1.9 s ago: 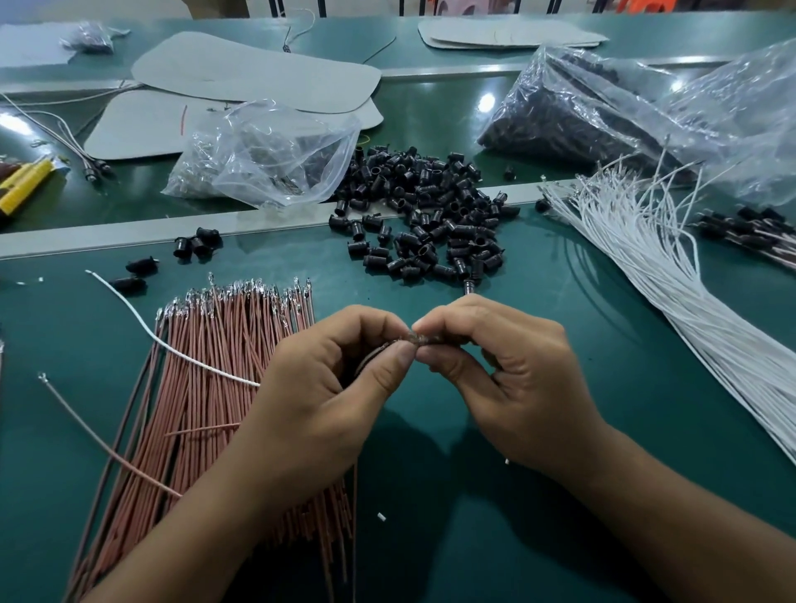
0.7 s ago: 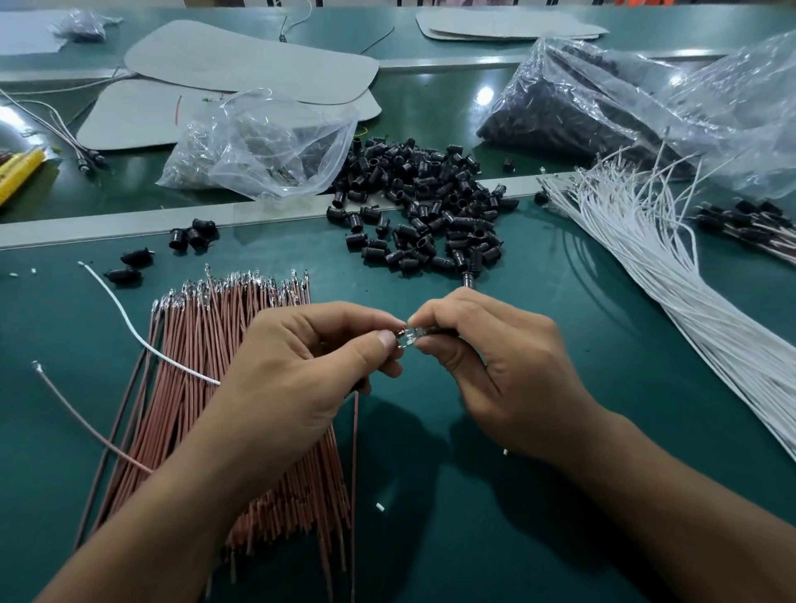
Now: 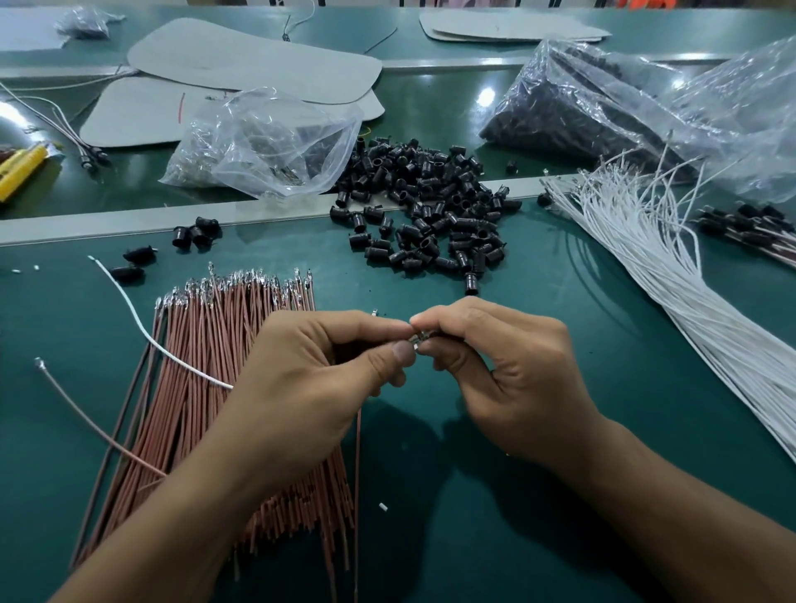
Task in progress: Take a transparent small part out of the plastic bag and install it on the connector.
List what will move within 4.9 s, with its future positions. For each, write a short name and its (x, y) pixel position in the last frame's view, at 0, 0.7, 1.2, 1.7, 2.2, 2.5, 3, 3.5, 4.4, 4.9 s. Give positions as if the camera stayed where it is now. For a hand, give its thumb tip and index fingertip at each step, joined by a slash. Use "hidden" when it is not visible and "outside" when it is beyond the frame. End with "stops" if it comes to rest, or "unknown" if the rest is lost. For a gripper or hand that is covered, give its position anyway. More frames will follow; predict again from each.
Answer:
black connector socket: hidden (364, 361) (369, 347) (385, 356) (407, 358) (416, 362) (425, 320) (429, 328) (439, 327) (663, 242)
small transparent bulb: (423, 336) (450, 335) (448, 350) (450, 343) (439, 349) (442, 335) (449, 309) (445, 313) (456, 312) hidden
white wire: (224, 384) (186, 346) (191, 350) (204, 360) (224, 372) (233, 372) (240, 366) (246, 366) (255, 360) (693, 249)
brown wire with metal terminal: hidden (215, 507) (202, 502) (205, 503) (184, 414) (226, 403) (243, 391) (264, 383) (281, 372) hidden
left hand: (415, 358)/(425, 340) (357, 369)/(382, 362) (365, 345)/(388, 354) (381, 366)/(399, 358) (408, 368)/(401, 389) (412, 369)/(426, 376) (413, 332)/(420, 352) (425, 340)/(431, 335) (437, 337)/(434, 368) (374, 333)/(369, 336)
right hand: (429, 328)/(419, 317) (445, 333)/(443, 325) (444, 346)/(439, 339) (447, 340)/(441, 330) (432, 341)/(427, 339) (446, 349)/(419, 333) (450, 318)/(439, 291) (441, 322)/(436, 306) (431, 328)/(427, 319) outside

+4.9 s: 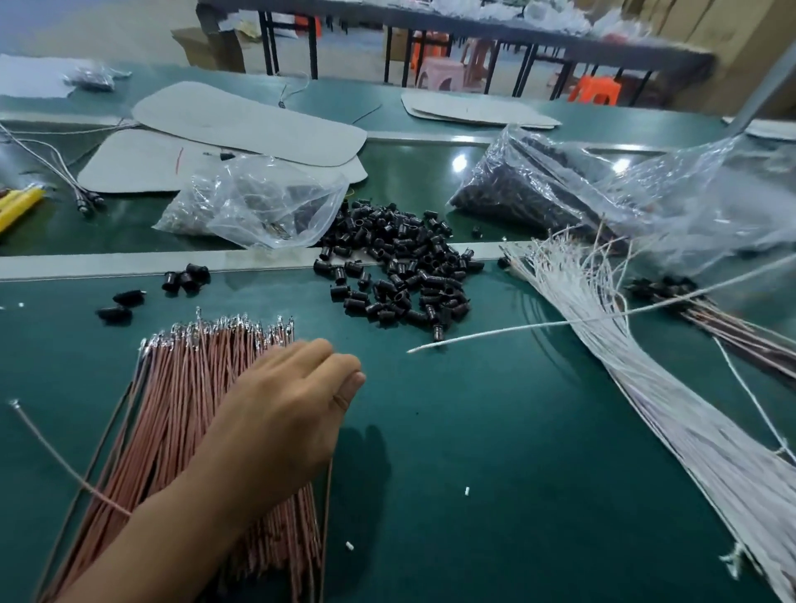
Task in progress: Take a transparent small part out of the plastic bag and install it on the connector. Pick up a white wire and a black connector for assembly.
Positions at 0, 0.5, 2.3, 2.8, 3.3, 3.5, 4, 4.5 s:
black connector socket: (602, 305) (706, 268) hidden hidden hidden hidden hidden hidden
white wire: (622, 313) hidden outside stops
white wire: hidden hidden (762, 29) (515, 396) (574, 393) (599, 392) (602, 395) (576, 408)
left hand: (355, 378)/(349, 381) (335, 379)/(320, 376) (350, 305)/(368, 285) (394, 241)/(410, 224) (410, 237)/(415, 237) (398, 244)/(408, 243) (432, 251)/(438, 238) (432, 258)/(439, 248)
right hand: outside (711, 294)/(709, 291) (705, 68)/(722, 57) (479, 403)/(482, 375) (429, 380)/(403, 362) (456, 325)/(443, 324) (449, 353)/(441, 354) (592, 281)/(597, 282)

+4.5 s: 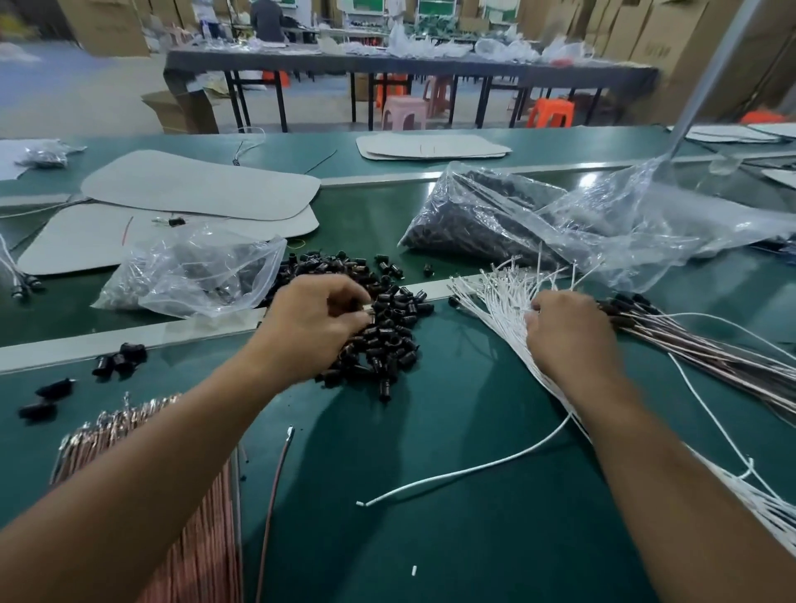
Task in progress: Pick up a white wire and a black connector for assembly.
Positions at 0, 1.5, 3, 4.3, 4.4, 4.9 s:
white wire: (535, 448) (436, 487) (447, 382) (434, 399) (427, 413) (428, 417)
black connector socket: hidden hidden (242, 450) (276, 454) (278, 461) (298, 443)
left hand: (365, 313)/(371, 301) (401, 509)/(427, 578) (265, 463)/(262, 422) (282, 475)/(279, 440) (286, 480)/(277, 445) (288, 473)/(295, 436)
right hand: (535, 314)/(541, 313) (511, 309)/(508, 315) (343, 417)/(333, 420) (318, 442)/(323, 462) (311, 450)/(319, 473) (312, 439)/(306, 425)

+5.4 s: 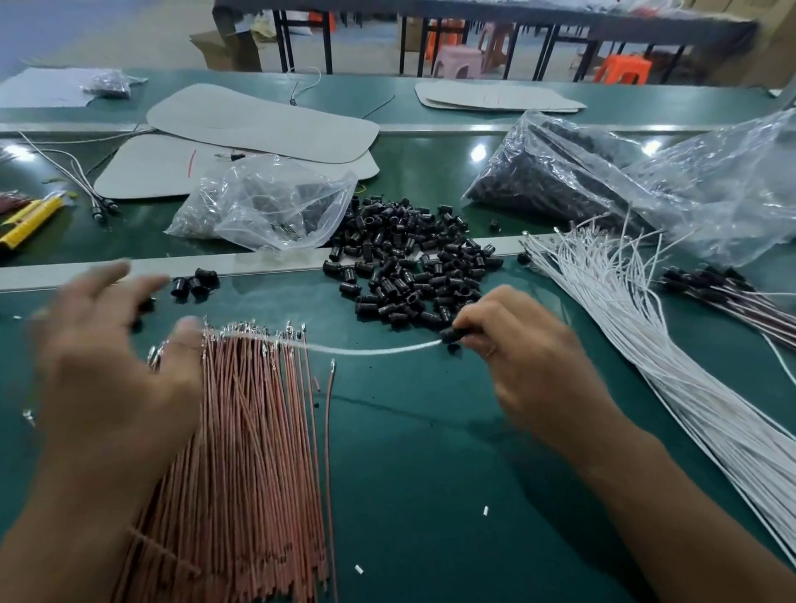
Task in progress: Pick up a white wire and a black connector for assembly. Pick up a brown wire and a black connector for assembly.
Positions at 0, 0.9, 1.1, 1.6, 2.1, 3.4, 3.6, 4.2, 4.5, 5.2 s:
white wire: (417, 347) (343, 315) (377, 363) (389, 386) (390, 392) (345, 352) (336, 374) (201, 445) (191, 460) (178, 454)
black connector socket: (453, 334) (314, 339) (342, 376) (360, 379) (365, 386) (454, 340) (442, 355) (385, 395) (382, 403) (328, 387)
brown wire with metal terminal: (328, 472) (363, 480) (559, 310) (446, 382) (451, 388) (332, 344) (323, 367) (184, 470) (200, 472) (166, 477)
left hand: (193, 311)/(183, 280) (315, 361)/(330, 342) (356, 380)/(362, 367) (372, 392)/(369, 370) (372, 400)/(378, 376) (261, 354)/(264, 362) (261, 360)/(253, 347) (363, 409)/(379, 398) (387, 420)/(399, 374) (350, 386)/(352, 384)
right hand: (469, 328)/(463, 325) (374, 453)/(340, 466) (515, 291)/(487, 273) (419, 384)/(395, 370) (418, 392)/(402, 385) (452, 341)/(446, 330) (443, 352)/(434, 342) (427, 378)/(424, 370) (407, 395)/(398, 376) (442, 374)/(442, 375)

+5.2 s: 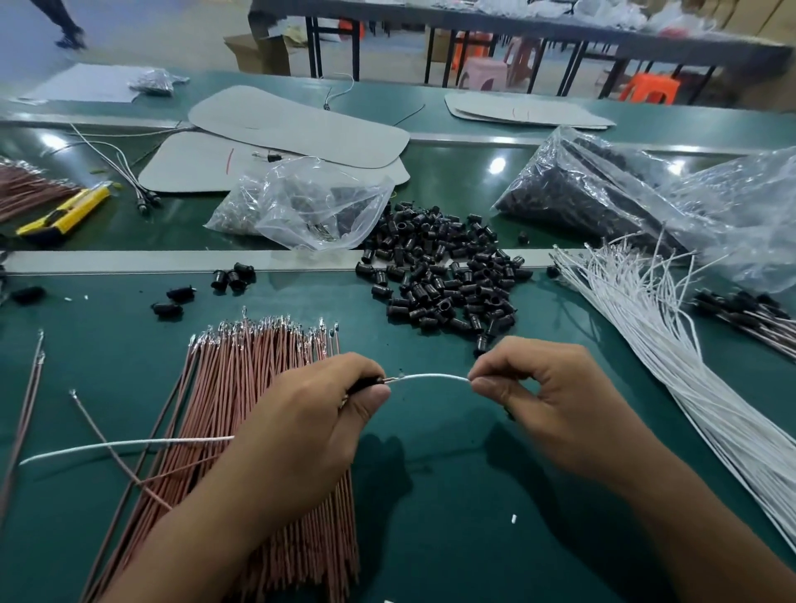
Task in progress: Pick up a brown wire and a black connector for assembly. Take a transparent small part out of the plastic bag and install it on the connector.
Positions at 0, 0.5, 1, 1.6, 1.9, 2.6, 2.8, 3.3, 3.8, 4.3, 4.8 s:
white wire: (224, 439) (210, 461) (192, 457) (161, 457) (140, 470) (184, 455) (210, 448) (202, 474) (196, 486) (201, 484) (203, 483)
black connector socket: (367, 384) (381, 389) (392, 405) (379, 390) (366, 393) (363, 392) (371, 387) hidden hidden hidden hidden
brown wire with metal terminal: (211, 460) (216, 467) (250, 462) (252, 457) (247, 461) (246, 460) (261, 458) (249, 466) hidden hidden hidden
small transparent bulb: hidden hidden hidden hidden hidden (418, 353) (410, 368) (413, 373) stops
left hand: (390, 385)/(388, 384) (400, 393)/(405, 375) (418, 405)/(419, 404) (402, 369)/(406, 378) (393, 374)/(402, 368) (397, 375)/(402, 392) (401, 379)/(410, 390) (405, 381)/(419, 374) (401, 381)/(416, 385) stops
right hand: (475, 380)/(476, 381) (456, 406)/(449, 404) (424, 365)/(429, 373) (340, 232)/(342, 248) (363, 227)/(346, 238) (422, 353)/(403, 320) (420, 364)/(409, 358) (420, 371)/(409, 364) (423, 374)/(405, 365) (426, 373)/(409, 365) (427, 375)/(409, 371)

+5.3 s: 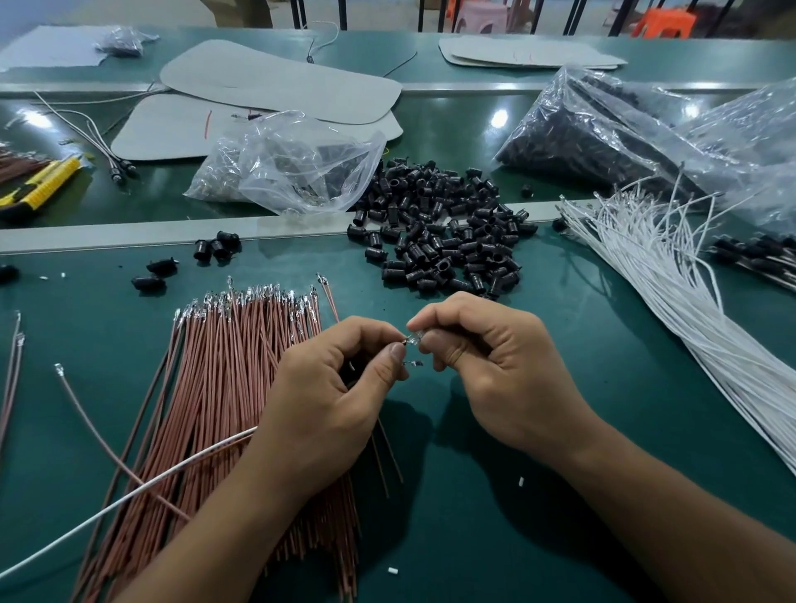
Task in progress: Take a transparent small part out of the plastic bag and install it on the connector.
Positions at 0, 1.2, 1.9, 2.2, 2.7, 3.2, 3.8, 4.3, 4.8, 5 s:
white wire: (187, 461) (194, 494) (190, 495) (188, 500) (189, 503) (196, 494) (171, 474) (188, 394) (204, 368) (203, 366)
black connector socket: hidden hidden (388, 362) (396, 370) (404, 373) (406, 384) (389, 415) (387, 359) (403, 351) (406, 350)
brown wire with metal terminal: hidden hidden hidden (374, 435) (384, 452) (385, 467) (357, 490) (414, 338) (343, 379) hidden
small transparent bulb: (413, 339) (396, 292) (401, 297) (400, 297) (407, 304) (409, 315) (417, 359) (448, 324) (438, 335) (440, 334)
left hand: (401, 349)/(410, 348) (394, 315)/(407, 314) (394, 316)/(410, 316) (394, 322)/(411, 320) (413, 333)/(414, 324) (407, 337)/(414, 333) (422, 369)/(417, 374) (393, 387)/(401, 348) (406, 371)/(419, 339) (399, 373)/(413, 340)
right hand: (425, 339)/(408, 330) (406, 324)/(404, 316) (405, 325)/(408, 326) (418, 335)/(416, 321) (414, 337)/(416, 320) (408, 356)/(423, 345) (413, 374)/(387, 330) (439, 335)/(430, 324) (434, 334)/(427, 333) (434, 334)/(428, 332)

